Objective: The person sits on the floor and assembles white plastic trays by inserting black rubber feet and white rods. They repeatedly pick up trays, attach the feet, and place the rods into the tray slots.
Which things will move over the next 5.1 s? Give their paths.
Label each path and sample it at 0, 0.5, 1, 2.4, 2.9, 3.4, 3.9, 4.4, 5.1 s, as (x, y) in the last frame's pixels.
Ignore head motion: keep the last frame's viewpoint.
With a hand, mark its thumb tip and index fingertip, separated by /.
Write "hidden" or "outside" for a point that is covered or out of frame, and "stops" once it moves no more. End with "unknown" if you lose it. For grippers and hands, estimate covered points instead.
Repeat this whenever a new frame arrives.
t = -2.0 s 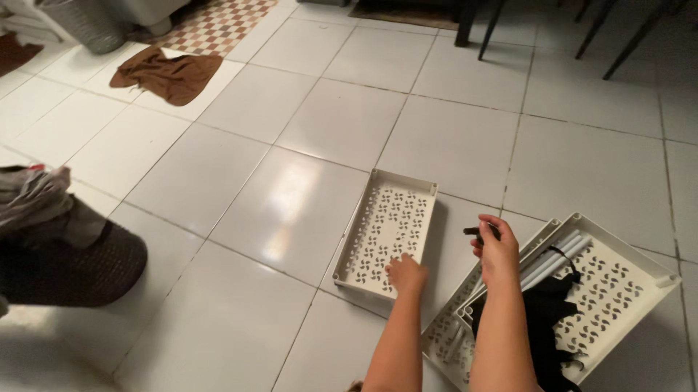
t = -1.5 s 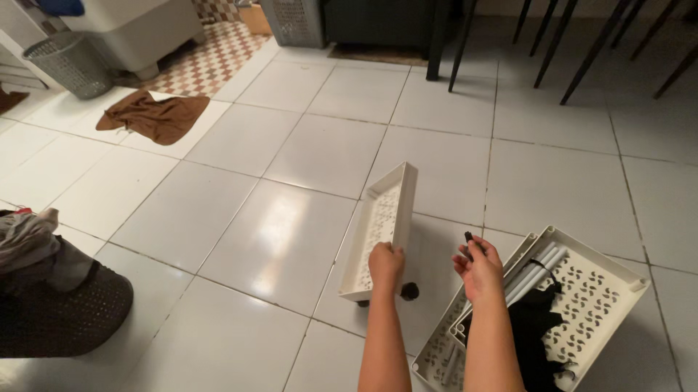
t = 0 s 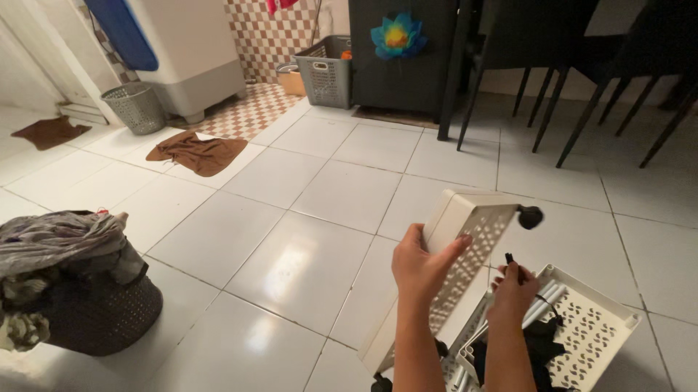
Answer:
white perforated plastic tray: (449, 272) (424, 279) (424, 278) (399, 264) (372, 308) (377, 315) (372, 313) stops
black caster wheel: (515, 271) (501, 241) (490, 245) (463, 246) (443, 319) (442, 330) (439, 326) stops
black cloth: (537, 348) (537, 348) (537, 348) (537, 348) (537, 348) (537, 348) (522, 353) (569, 314) (589, 260)
left hand: (467, 241)/(438, 243) (466, 248)/(436, 252) (465, 255)/(437, 254) (445, 265)/(443, 252) (428, 320)/(429, 315) (426, 321)/(420, 311) (432, 309)/(421, 302) (489, 323)/(490, 318) (497, 305)/(498, 308)
right hand: (511, 264)/(513, 265) (480, 235)/(501, 226) (472, 238)/(490, 218) (590, 244)/(550, 234) (583, 248)/(549, 239) (604, 261)/(576, 257) (469, 345)/(485, 333) (591, 306)/(620, 308) (613, 268)/(629, 262)

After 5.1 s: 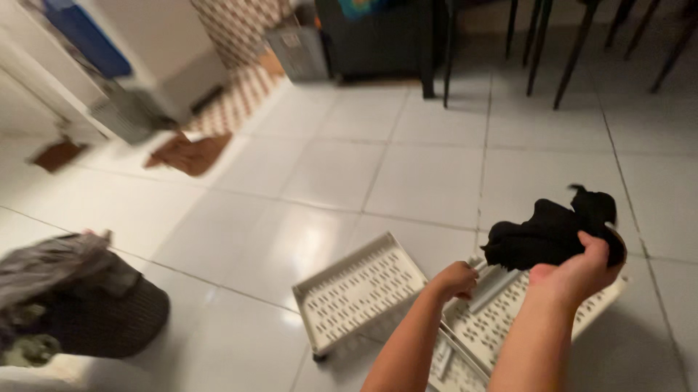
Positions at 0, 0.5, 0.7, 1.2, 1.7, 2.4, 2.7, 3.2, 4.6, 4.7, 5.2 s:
black cloth: (551, 234) (474, 247) (459, 270) (494, 268) (571, 267) (445, 281) (512, 288) (545, 276) (443, 272) (440, 277) (508, 290)
white rod: (480, 265) (480, 205) (502, 243) (505, 297) (459, 239) (474, 261) (488, 308) (453, 250) (453, 255) (453, 259) (495, 320)
left hand: (477, 275)/(479, 277) (438, 245)/(434, 249) (453, 284)/(439, 289) (460, 324)/(442, 329) (422, 281)/(423, 313) (441, 295)/(434, 332) (457, 322)/(437, 349) (432, 289)/(430, 310) (433, 294)/(438, 303) (431, 301)/(431, 307) (462, 353)/(445, 360)
right hand: (581, 239)/(604, 228) (526, 246)/(535, 223) (494, 238)/(494, 231) (538, 239)/(535, 236) (648, 290)/(604, 251) (464, 247)/(458, 246) (547, 247)/(543, 243) (621, 274)/(574, 237) (459, 249)/(448, 251) (452, 250)/(446, 253) (544, 264)/(529, 264)

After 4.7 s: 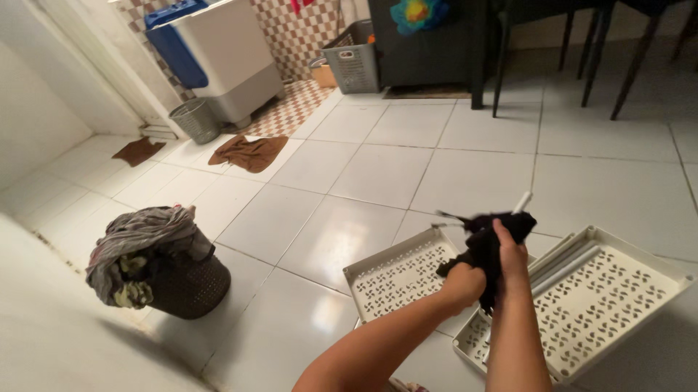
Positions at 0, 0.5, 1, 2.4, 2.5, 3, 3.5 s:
black cloth: (487, 248) (551, 266) (504, 246) (466, 260) (469, 269) (545, 251) (481, 259)
white rod: (499, 234) (536, 277) (484, 221) (486, 213) (486, 220) (473, 218) (488, 215)
left hand: (478, 269)/(478, 277) (506, 303)/(491, 313) (469, 246)/(469, 275) (463, 243)/(471, 260) (462, 245)/(467, 264) (454, 244)/(449, 275) (466, 245)/(464, 262)
right hand: (499, 222)/(493, 227) (585, 241)/(571, 243) (544, 216)/(501, 208) (482, 217)/(470, 224) (485, 219)/(474, 232) (607, 219)/(559, 206) (481, 220)/(478, 218)

